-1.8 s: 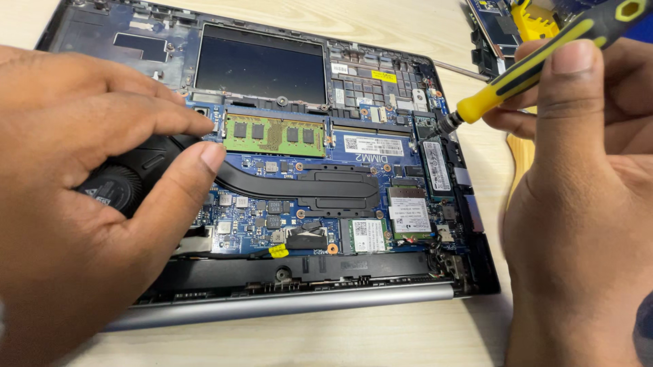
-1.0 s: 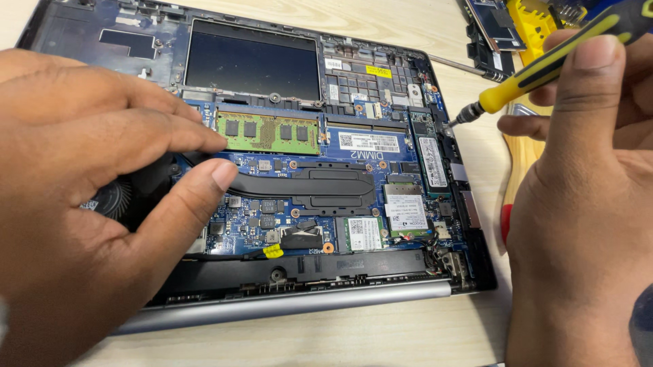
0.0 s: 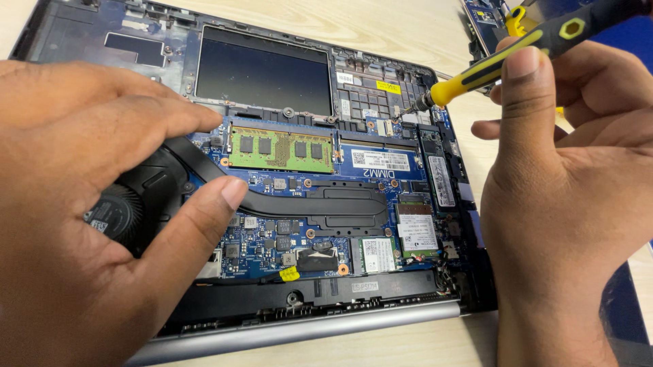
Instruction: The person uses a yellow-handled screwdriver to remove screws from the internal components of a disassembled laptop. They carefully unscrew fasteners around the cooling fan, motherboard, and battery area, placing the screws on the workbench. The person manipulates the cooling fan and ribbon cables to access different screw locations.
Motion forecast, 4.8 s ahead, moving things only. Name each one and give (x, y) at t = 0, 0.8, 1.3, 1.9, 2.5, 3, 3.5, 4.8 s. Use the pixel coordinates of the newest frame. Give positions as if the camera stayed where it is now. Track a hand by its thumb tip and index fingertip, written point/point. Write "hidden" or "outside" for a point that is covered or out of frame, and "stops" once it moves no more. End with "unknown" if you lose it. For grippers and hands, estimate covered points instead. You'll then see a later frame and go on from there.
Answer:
yellow and black screwdriver: (515, 57) (515, 60) (511, 62) (501, 59) (530, 61) (518, 65) (516, 62) (488, 102)
left hand: (228, 188)/(207, 126) (223, 186)/(199, 116) (225, 186)/(203, 116) (227, 184)/(203, 116) (227, 189)/(201, 119) (227, 187)/(202, 120) (228, 184)/(201, 116) (303, 188)/(292, 154)
right hand: (522, 62)/(524, 63) (521, 66)/(522, 69) (518, 65)/(518, 69) (507, 104)/(617, 19) (542, 67)/(539, 71) (520, 69)/(525, 76) (524, 69)/(526, 70) (537, 126)/outside

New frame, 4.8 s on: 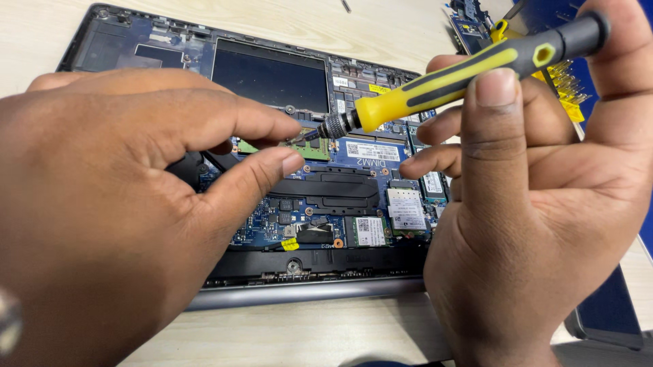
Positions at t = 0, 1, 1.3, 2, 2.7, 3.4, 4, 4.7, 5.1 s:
yellow and black screwdriver: (454, 84) (398, 90) (394, 88) (403, 89) (438, 113) (426, 115) (436, 133) (510, 154) (504, 197)
tiny screw: (288, 142) (258, 173) (257, 175) hidden hidden hidden hidden hidden hidden
left hand: (292, 162)/(282, 133) (257, 190)/(250, 190) (260, 190)/(250, 189) (157, 114)/(151, 103) (129, 115)/(124, 95) outside/(6, 73) (44, 159)/(54, 153) (56, 162)/(64, 161) (31, 222)/(31, 234)
right hand: (491, 99)/(595, 27) (425, 75)/outside (423, 78)/outside (423, 79)/outside (480, 108)/(557, 37) (461, 110)/(546, 40) (483, 130)/(524, 64) (580, 153)/(576, 90) (570, 151)/(581, 83)

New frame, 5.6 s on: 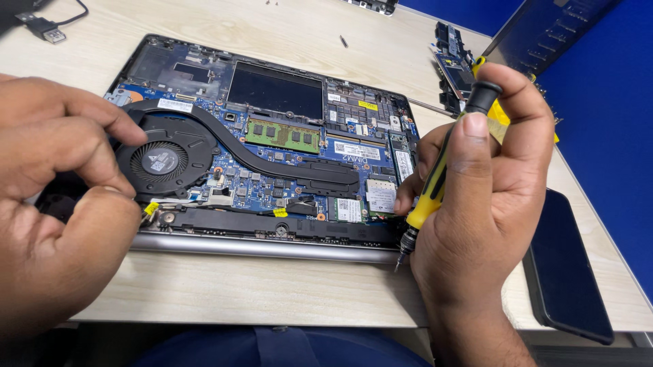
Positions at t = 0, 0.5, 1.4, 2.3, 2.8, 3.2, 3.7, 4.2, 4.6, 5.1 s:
yellow and black screwdriver: (442, 171) (454, 168) (486, 158) (541, 171) (543, 184) (540, 175) (542, 188) (542, 179) (535, 169) (471, 152)
left hand: (105, 184)/(104, 198) (98, 190)/(104, 204) (154, 146)/(148, 129) (179, 141)/(169, 121) (182, 139)/(173, 119) (173, 129)/(168, 131) (170, 128)/(172, 125) (172, 133)/(173, 132) (174, 128)/(170, 121) (47, 100)/(95, 98)
right hand: (474, 115)/(485, 71) (493, 114)/(504, 78) (533, 150)/(526, 103) (585, 164)/(541, 164) (575, 164)/(537, 165) (572, 163)/(537, 164) (570, 166)/(536, 168) (569, 163)/(541, 163) (564, 160)/(536, 161) (527, 152)/(502, 155)

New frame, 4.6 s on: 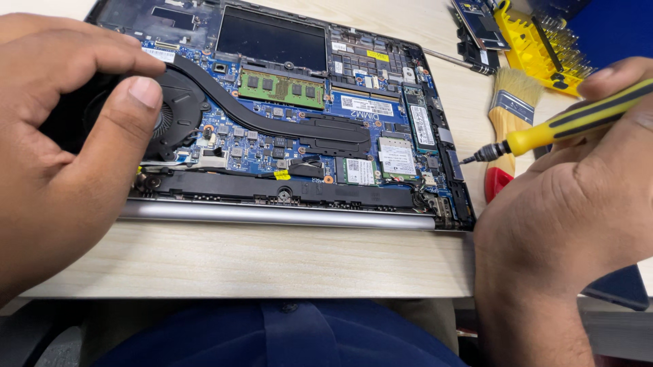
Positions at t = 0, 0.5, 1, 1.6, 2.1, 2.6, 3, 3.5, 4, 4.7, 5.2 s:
yellow and black screwdriver: (576, 121) (502, 101) (447, 111) (441, 108) (447, 107) (438, 105) (432, 110) (439, 106) (440, 101) (446, 99) (449, 110)
left hand: (143, 78)/(140, 71) outside/(54, 47) outside outside outside outside outside/(33, 47) outside/(12, 49) outside/(18, 17) (26, 124)/(74, 104) (40, 171)/(93, 164)
right hand: (615, 109)/(579, 112) (577, 95)/(542, 102) (512, 83)/(488, 88) (509, 81)/(496, 89) (509, 75)/(500, 84) (498, 79)/(496, 85) (489, 85)/(491, 92) (480, 71)/(490, 79) (476, 73)/(489, 82) (479, 87)/(501, 93) (481, 91)/(507, 101)

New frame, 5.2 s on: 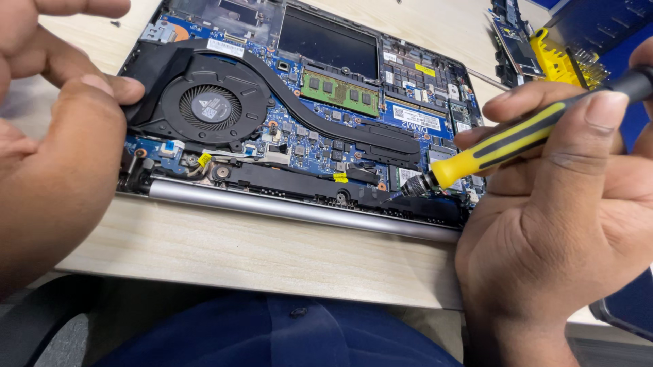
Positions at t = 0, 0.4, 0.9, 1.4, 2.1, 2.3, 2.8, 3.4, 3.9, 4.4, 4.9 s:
yellow and black screwdriver: (518, 138) (537, 136) (583, 176) (578, 169) outside outside outside outside (451, 106) (477, 145) (478, 145)
tiny screw: hidden hidden hidden hidden hidden hidden outside outside (354, 75) (354, 139) (355, 138)
left hand: (67, 145)/(117, 144) (110, 126)/(135, 141) (129, 89)/(117, 42) (159, 76)/(155, 40) (249, 91)/(249, 60) (255, 99)/(252, 73) (256, 99)/(243, 84) (252, 97)/(240, 77) (259, 97)/(268, 74) (357, 135)/(359, 104) (365, 154)/(369, 130)
right hand: (559, 124)/(578, 136) (561, 124)/(583, 136) (611, 141)/(626, 153) (602, 151)/(620, 166) outside outside outside outside (513, 106)/(542, 108) (579, 136)/(576, 123) (578, 136)/(576, 123)

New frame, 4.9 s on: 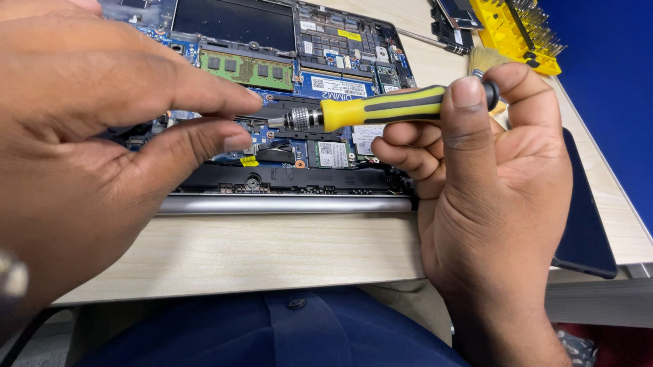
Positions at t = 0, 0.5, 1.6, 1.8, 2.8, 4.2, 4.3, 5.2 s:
yellow and black screwdriver: (386, 107) (386, 108) (395, 114) (392, 116) (396, 101) (406, 100) (403, 101) (415, 96)
tiny screw: (239, 117) (248, 123) (257, 133) (256, 135) (260, 136) (258, 132) (257, 132) (257, 141)
left hand: (248, 133)/(245, 106) (257, 135)/(246, 102) (258, 145)/(240, 132) (254, 149)/(239, 136) (262, 142)/(240, 124) (255, 140)/(237, 123) (255, 139)/(237, 124) (258, 145)/(240, 123)
right hand: (473, 81)/(482, 69) (472, 82)/(484, 68) (484, 87)/(505, 77) (482, 88)/(506, 79) (437, 106)/(514, 71) (452, 101)/(526, 65) (450, 101)/(519, 76) (448, 97)/(532, 48)

